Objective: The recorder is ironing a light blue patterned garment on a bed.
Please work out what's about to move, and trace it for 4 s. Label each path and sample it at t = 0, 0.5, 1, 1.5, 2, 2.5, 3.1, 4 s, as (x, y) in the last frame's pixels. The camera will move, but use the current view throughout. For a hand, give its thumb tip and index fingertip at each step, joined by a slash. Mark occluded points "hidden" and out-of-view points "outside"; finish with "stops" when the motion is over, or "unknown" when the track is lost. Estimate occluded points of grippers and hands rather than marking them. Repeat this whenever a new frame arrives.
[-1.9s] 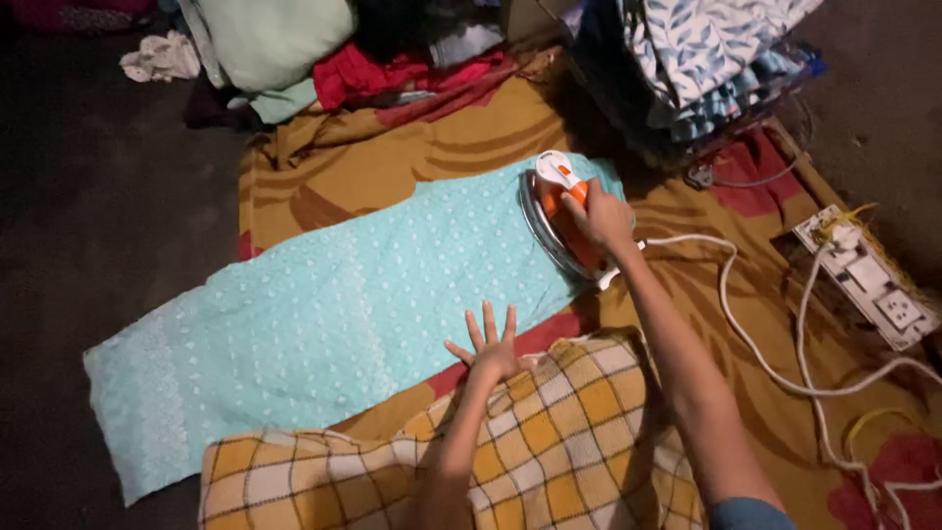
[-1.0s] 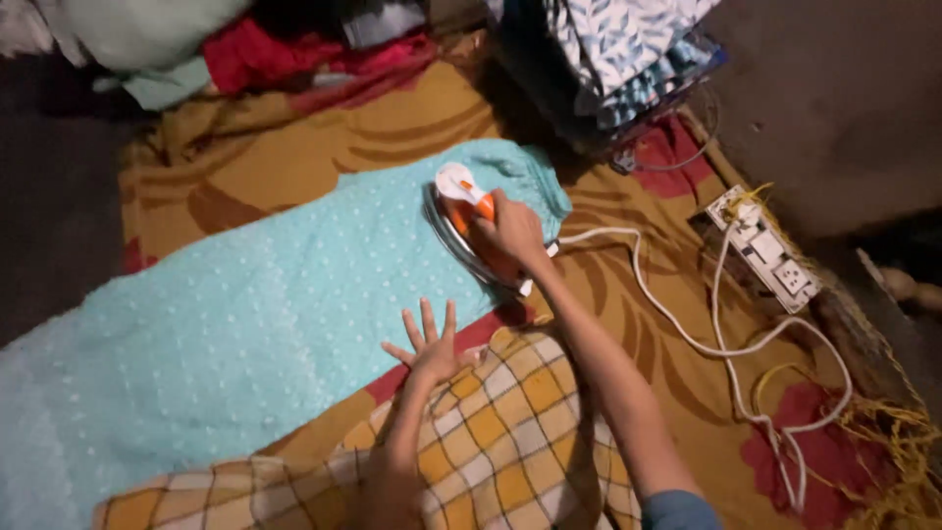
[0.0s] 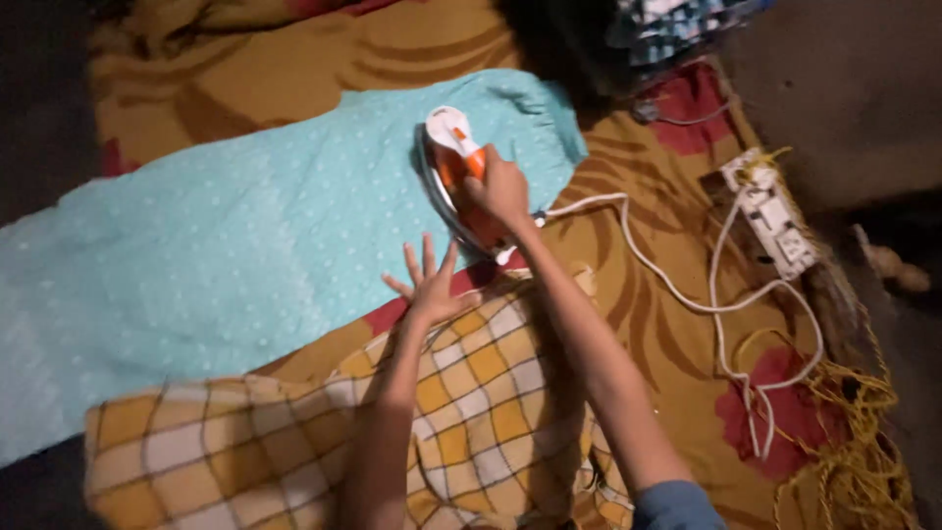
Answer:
orange and white iron: (465, 184) (464, 176) (446, 209) (421, 188) (405, 200) (372, 213) (336, 178) (399, 175)
left hand: (481, 302)/(452, 241) (399, 264)/(359, 237) (384, 272)/(341, 243) (379, 271)/(338, 241) (355, 214)/(339, 184) (296, 236)/(255, 197) (281, 245)/(218, 188) (278, 246)/(212, 193)
right hand: (468, 178)/(483, 157) (469, 163)/(484, 147) (457, 202)/(468, 185) (430, 179)/(443, 163) (408, 191)/(425, 176) (377, 207)/(395, 192) (340, 174)/(356, 153) (409, 170)/(424, 152)

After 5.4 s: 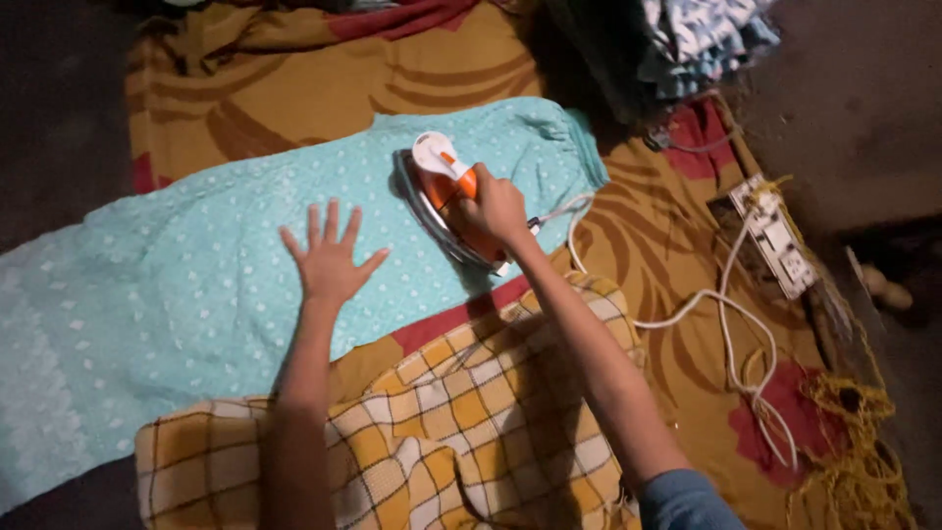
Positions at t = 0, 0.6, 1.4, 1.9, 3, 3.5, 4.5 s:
orange and white iron: (453, 203) (476, 205) (507, 211) (515, 194) (528, 179) (528, 179) (491, 180)
left hand: (386, 253)/(356, 208) (386, 256)/(355, 211) (380, 261)/(349, 215) (389, 261)/(358, 218) (398, 272)/(361, 252) (395, 283)/(358, 266) (436, 247)/(406, 219)
right hand: (465, 198)/(476, 177) (484, 204)/(496, 186) (509, 207)/(524, 192) (513, 191)/(525, 174) (625, 401)/(612, 373) (612, 389)/(605, 375) (491, 198)/(507, 166)

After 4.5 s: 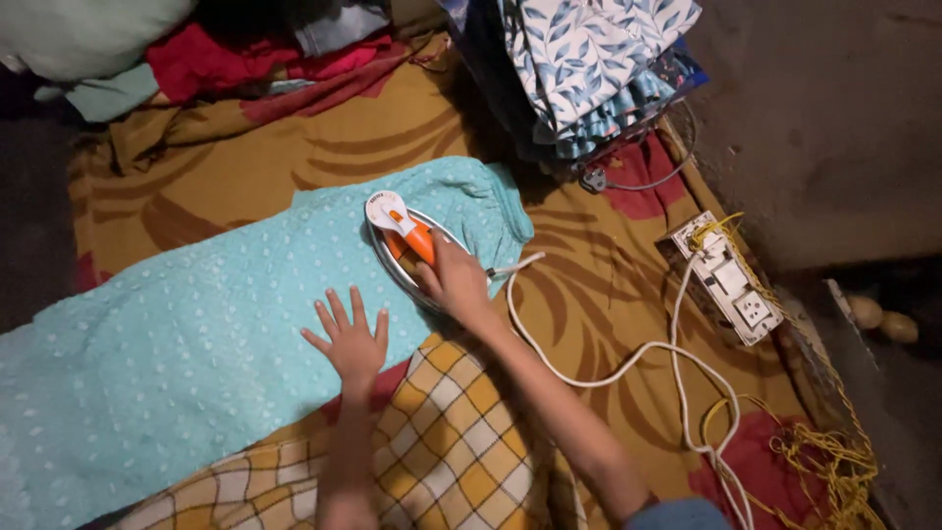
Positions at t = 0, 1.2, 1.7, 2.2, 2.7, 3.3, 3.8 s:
orange and white iron: (415, 253) (416, 203) (450, 242) (449, 225) (441, 215) (383, 99) (349, 85)
right hand: (420, 268)/(435, 235) (428, 207)/(439, 186) (464, 249)/(473, 229) (456, 237)/(465, 214) (457, 223)/(466, 203) (414, 141)/(423, 116) (383, 141)/(392, 124)

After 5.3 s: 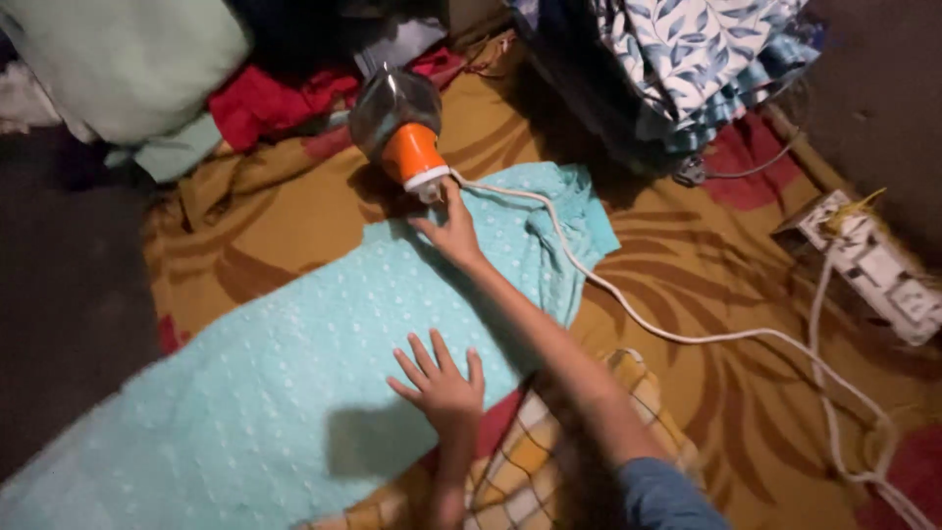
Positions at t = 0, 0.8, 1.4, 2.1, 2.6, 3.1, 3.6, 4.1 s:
light blue patterned garment: (316, 383) (316, 383) (316, 383) (316, 383) (316, 383) (316, 383) (316, 383) (343, 379)
white iron power cord: (640, 321) (623, 288) (652, 184) (680, 237) stops
left hand: (468, 348)/(430, 329) (471, 344)/(433, 325) (474, 346)/(435, 325) (478, 348)/(436, 328) (481, 343)/(440, 322) (485, 336)/(441, 314) (481, 340)/(437, 317) (470, 364)/(435, 326)
right hand: (418, 210)/(442, 171) (602, 281)/(609, 266) (629, 161)/(645, 158) (654, 325)/(671, 289) outside (690, 319)/(676, 295) (583, 255)/(568, 241) (559, 261)/(568, 241)

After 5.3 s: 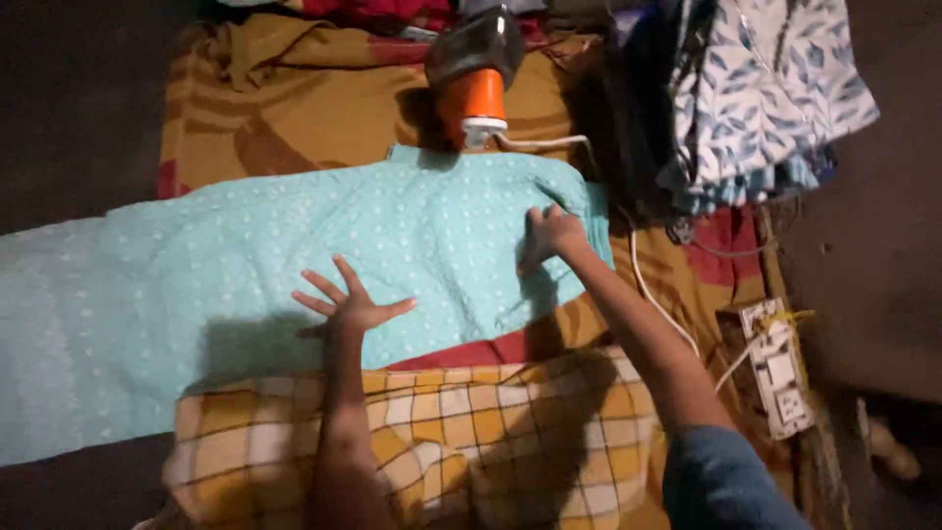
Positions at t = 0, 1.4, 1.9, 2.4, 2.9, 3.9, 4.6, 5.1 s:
orange and white iron: (474, 81) (474, 81) (474, 81) (486, 90) (478, 89) (485, 103) (481, 97) (495, 88)
left hand: (410, 316)/(332, 267) (395, 296)/(344, 248) (411, 306)/(369, 268) (400, 294)/(357, 264) (397, 290)/(357, 263) (399, 291)/(358, 265) (444, 259)/(418, 225) (439, 253)/(415, 223)
right hand: (527, 268)/(535, 220) (509, 270)/(535, 234) (508, 275)/(534, 236) (467, 156)/(494, 139) (466, 149)/(472, 140) (464, 153)/(482, 132) (457, 152)/(464, 135) (473, 109)/(479, 115)

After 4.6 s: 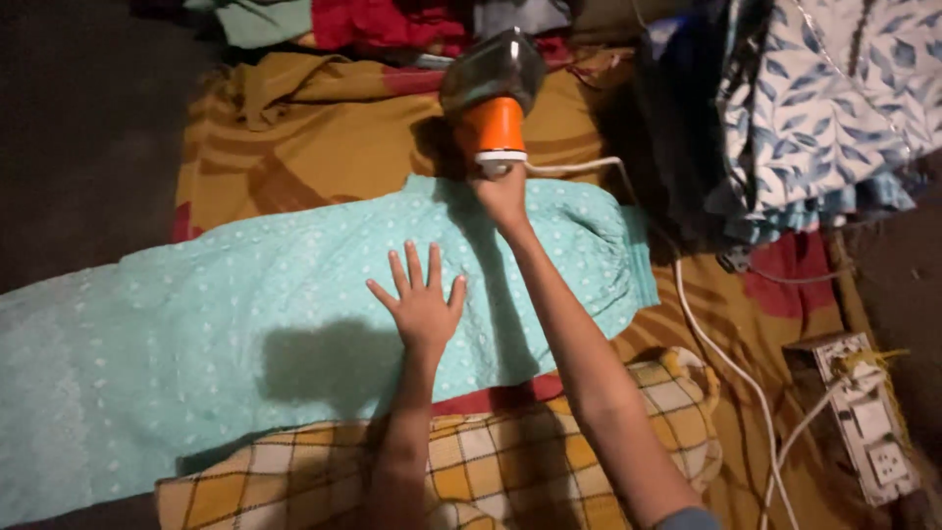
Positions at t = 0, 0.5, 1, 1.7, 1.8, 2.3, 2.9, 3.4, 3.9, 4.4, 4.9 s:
orange and white iron: (492, 107) (499, 100) (587, 175) (592, 270) (590, 259) (563, 278) (548, 267) (534, 236) (508, 248) (503, 277) (514, 286)
left hand: (463, 278)/(435, 245) (458, 272)/(432, 243) (464, 277)/(439, 247) (453, 277)/(430, 245) (452, 277)/(430, 244) (465, 277)/(430, 245) (431, 302)/(399, 257) (424, 300)/(390, 259) (421, 300)/(387, 262) (411, 295)/(392, 262) (410, 297)/(392, 259)
right hand: (472, 166)/(478, 148) (485, 121)/(492, 126) (593, 166)/(612, 173) (577, 258)/(603, 246) (577, 241)/(608, 234) (563, 265)/(588, 247) (554, 261)/(572, 239) (530, 223)/(557, 210) (500, 252)/(526, 227) (509, 282)/(525, 255) (517, 283)/(528, 259)

